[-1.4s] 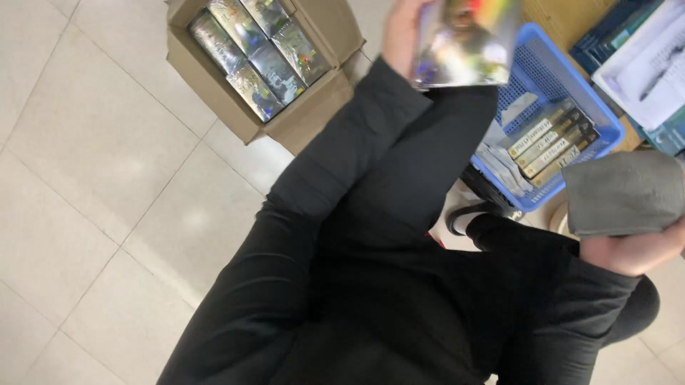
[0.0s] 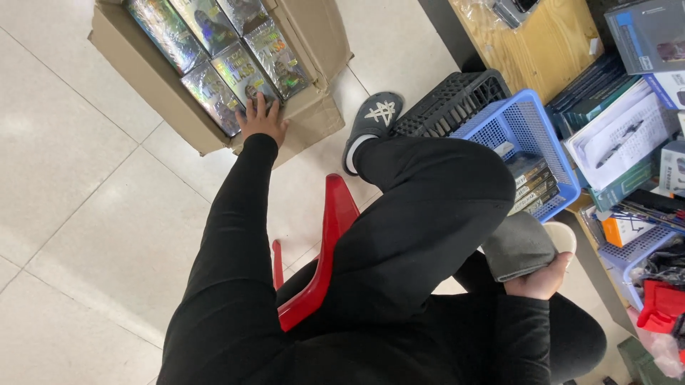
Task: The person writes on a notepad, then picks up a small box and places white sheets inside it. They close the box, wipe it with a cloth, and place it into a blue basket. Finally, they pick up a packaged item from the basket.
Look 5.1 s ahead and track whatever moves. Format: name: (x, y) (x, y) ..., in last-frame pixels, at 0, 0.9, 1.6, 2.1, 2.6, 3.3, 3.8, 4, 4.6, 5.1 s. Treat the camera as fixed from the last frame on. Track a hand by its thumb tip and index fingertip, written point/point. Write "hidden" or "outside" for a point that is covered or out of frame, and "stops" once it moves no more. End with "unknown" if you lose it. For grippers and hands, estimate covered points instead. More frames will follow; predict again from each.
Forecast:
gray cleaning cloth: (518, 246) (544, 210) (512, 214) (541, 239) (595, 255) (590, 257) (476, 114) (506, 125) (511, 124) (507, 139)
shiny holographic screen protector box: (244, 77) (293, 111) stops
holographic screen protector box with labeled spine: (528, 175) (528, 175) (528, 175) (528, 175) (528, 175) (528, 175) (528, 175) (528, 175) (528, 175) (511, 174)
left hand: (288, 119)/(275, 100) (282, 161)/(280, 144) (638, 249)/(657, 230) (519, 227)/(520, 205) (565, 236)/(547, 229) (572, 222)/(565, 201) (473, 97)/(464, 86) (508, 108)/(503, 98) (476, 134)/(492, 103) (496, 198)/(479, 173)
right hand: (570, 254)/(543, 232) (546, 229)/(529, 227) (507, 229)/(502, 243) (532, 245)/(541, 256) (569, 263)/(613, 257) (590, 264)/(638, 258) (594, 261)/(598, 247) (591, 254)/(597, 242) (630, 267)/(630, 256) (679, 301)/(673, 289)

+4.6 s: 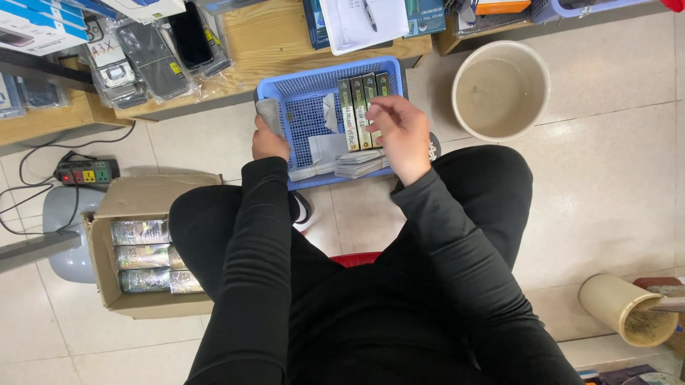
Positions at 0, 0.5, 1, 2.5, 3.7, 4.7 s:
gray cleaning cloth: (270, 115) (270, 129) (270, 129) (270, 129) (270, 129) (267, 122)
holographic screen protector box with labeled spine: (347, 113) (350, 108) (347, 107) (230, 170) (99, 159) (78, 151)
left hand: (278, 138)/(256, 117) (366, 132)/(345, 130) (340, 109)/(326, 112) (199, 122)/(236, 78) (78, 146)/(115, 87) (83, 143)/(96, 81)
right hand: (376, 110)/(369, 103) (411, 93)/(403, 90) (405, 89)/(400, 82) (306, 206)/(298, 180) (373, 114)/(361, 123) (265, 140)/(267, 135)

